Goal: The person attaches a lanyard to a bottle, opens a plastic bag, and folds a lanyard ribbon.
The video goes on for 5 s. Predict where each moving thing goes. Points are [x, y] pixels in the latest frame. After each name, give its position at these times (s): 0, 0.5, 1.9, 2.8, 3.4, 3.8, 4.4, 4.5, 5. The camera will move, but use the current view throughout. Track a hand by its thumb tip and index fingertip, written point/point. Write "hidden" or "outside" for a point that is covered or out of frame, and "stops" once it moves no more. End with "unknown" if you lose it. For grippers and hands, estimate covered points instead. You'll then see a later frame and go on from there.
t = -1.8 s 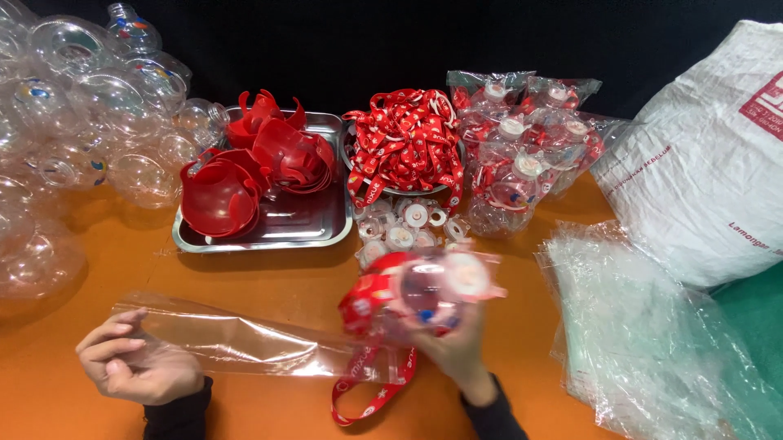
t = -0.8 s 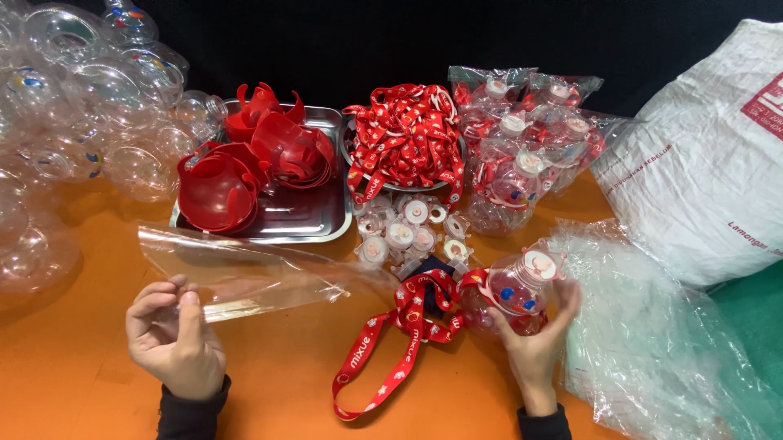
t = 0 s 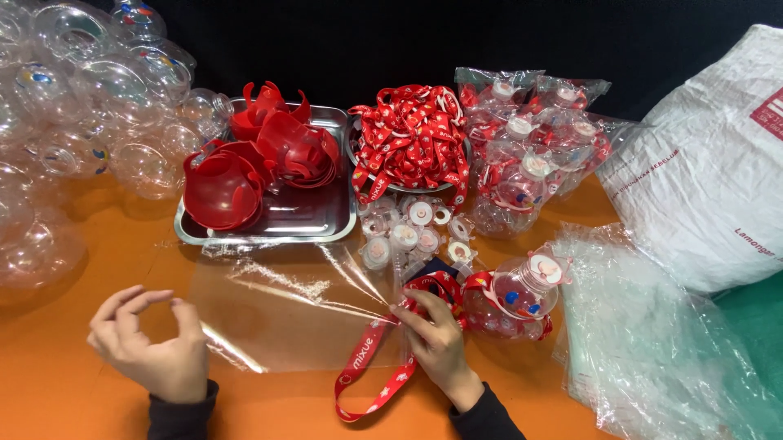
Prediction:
clear plastic bag: [297, 306] [302, 332] [318, 317] [336, 302] [367, 317] [355, 316] [360, 300] [356, 306] [341, 306]
left hand: [172, 305]/[168, 296] [396, 335]/[375, 329] [395, 338]/[388, 332] [362, 312]/[370, 303] [369, 360]/[372, 333] [359, 342]/[362, 321] [348, 346]/[342, 362] [348, 350]/[342, 366] [287, 308]/[283, 286]
right hand: [406, 318]/[396, 305] [401, 323]/[391, 312] [399, 331]/[400, 316] [384, 348]/[369, 327] [377, 356]/[376, 313] [367, 337]/[365, 299] [386, 309]/[384, 299] [397, 297]/[394, 294] [385, 375]/[380, 377]

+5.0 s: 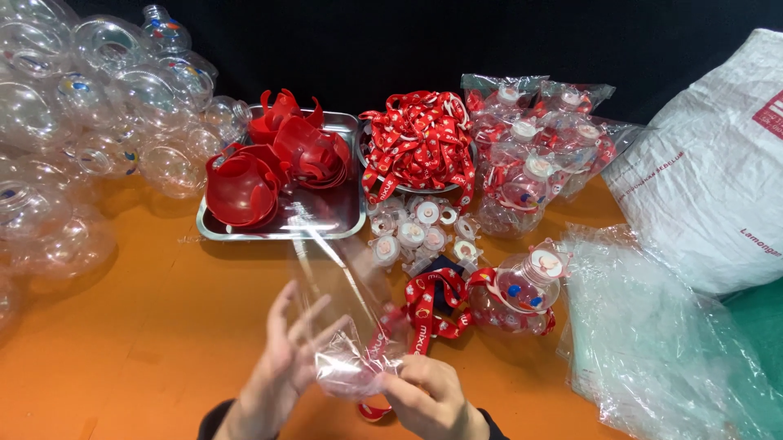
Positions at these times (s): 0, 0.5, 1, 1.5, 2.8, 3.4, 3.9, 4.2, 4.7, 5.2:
clear plastic bag: [345, 306] [327, 313] [306, 320] [295, 337] [272, 324] [301, 315] [306, 320] [339, 319] [325, 328] [345, 323]
left hand: [293, 307]/[290, 286] [296, 320]/[286, 321] [355, 360]/[332, 358] [368, 344]/[359, 330] [336, 336]/[337, 330] [357, 372]/[356, 365] [341, 333]/[343, 326] [355, 359]/[352, 359] [292, 284]/[251, 238] [311, 308]/[309, 310]
right hand: [387, 374]/[382, 376] [397, 319]/[394, 312] [367, 351]/[371, 336] [380, 348]/[377, 311] [344, 334]/[340, 330] [345, 339]/[317, 300] [342, 341]/[327, 320] [352, 355]/[351, 351] [317, 383]/[345, 281] [346, 327]/[337, 304]

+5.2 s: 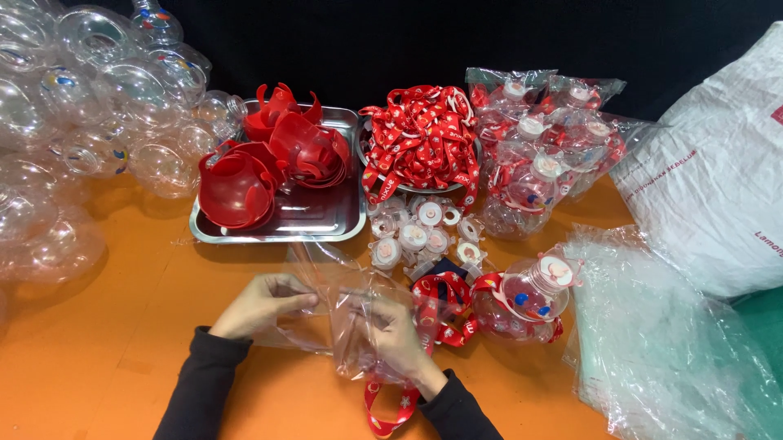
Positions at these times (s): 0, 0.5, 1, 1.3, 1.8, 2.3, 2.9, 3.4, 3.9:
clear plastic bag: [349, 315] [357, 312] [371, 327] [371, 330] [376, 327] [374, 318] [339, 295] [337, 305] [320, 306]
left hand: [315, 301]/[312, 303] [311, 309]/[315, 284] [321, 299]/[331, 277] [318, 286]/[324, 287] [318, 287]/[325, 291] [321, 288]/[327, 286] [268, 274]/[261, 253] [268, 261]/[281, 263] [225, 247]/[251, 259]
right hand: [350, 319]/[341, 296] [330, 347]/[362, 272] [386, 289]/[348, 263] [374, 299]/[348, 273] [373, 264]/[333, 270] [378, 277]/[357, 254] [402, 279]/[366, 259] [402, 286]/[372, 251] [421, 292]/[414, 271]

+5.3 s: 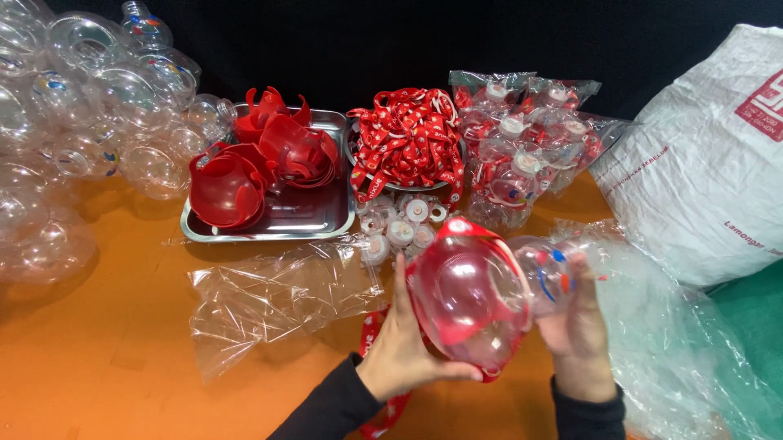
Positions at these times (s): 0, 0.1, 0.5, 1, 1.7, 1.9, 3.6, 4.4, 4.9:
clear snowman bottle with red cape: [487, 291] [474, 273] [461, 268] [507, 286] [443, 261] [439, 255] [377, 301] [406, 306] [397, 291]
red printed lanyard: [382, 345] [412, 362] [415, 349] [412, 322] [417, 337] [411, 324] [412, 355] [455, 307] [431, 316]
left hand: [478, 380]/[393, 257] [468, 356]/[398, 241] [408, 341]/[431, 310] [418, 322]/[433, 298] [458, 346]/[434, 332] [435, 318]/[439, 309] [406, 332]/[420, 298] [404, 334]/[426, 304] [390, 314]/[414, 276]
right hand: [582, 258]/[551, 254] [562, 257]/[554, 257] [533, 257]/[499, 247] [552, 260]/[510, 252] [516, 273]/[492, 261] [511, 268]/[488, 253] [399, 387]/[408, 325] [466, 282]/[451, 255] [433, 318]/[435, 293]

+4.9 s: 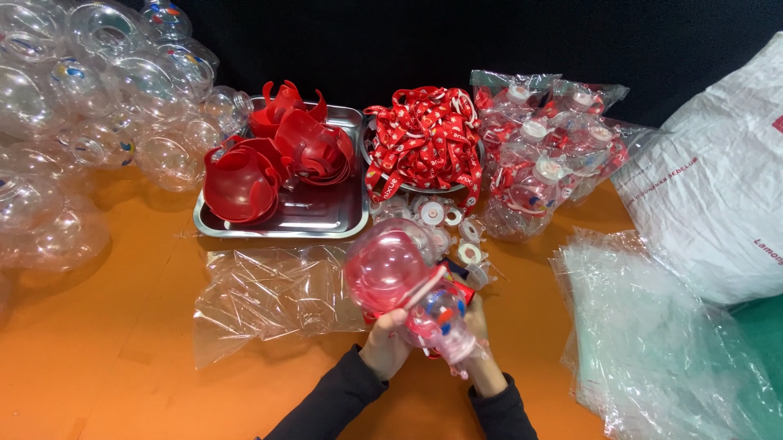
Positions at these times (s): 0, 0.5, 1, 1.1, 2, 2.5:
clear snowman bottle with red cape: [407, 288] [392, 280] [457, 264] [481, 258] [426, 303] [493, 275]
red printed lanyard: [443, 315] [414, 330] [436, 320] [452, 316] [434, 350] [468, 327]
left hand: [401, 311]/[427, 275] [394, 300]/[428, 284] [439, 305]/[441, 317] [432, 304]/[415, 288] [443, 332]/[413, 300] [459, 338]/[449, 298]
right hand: [442, 317]/[445, 292] [411, 355]/[410, 298] [473, 305]/[458, 281] [501, 301]/[476, 265] [448, 345]/[420, 321] [517, 319]/[482, 284]

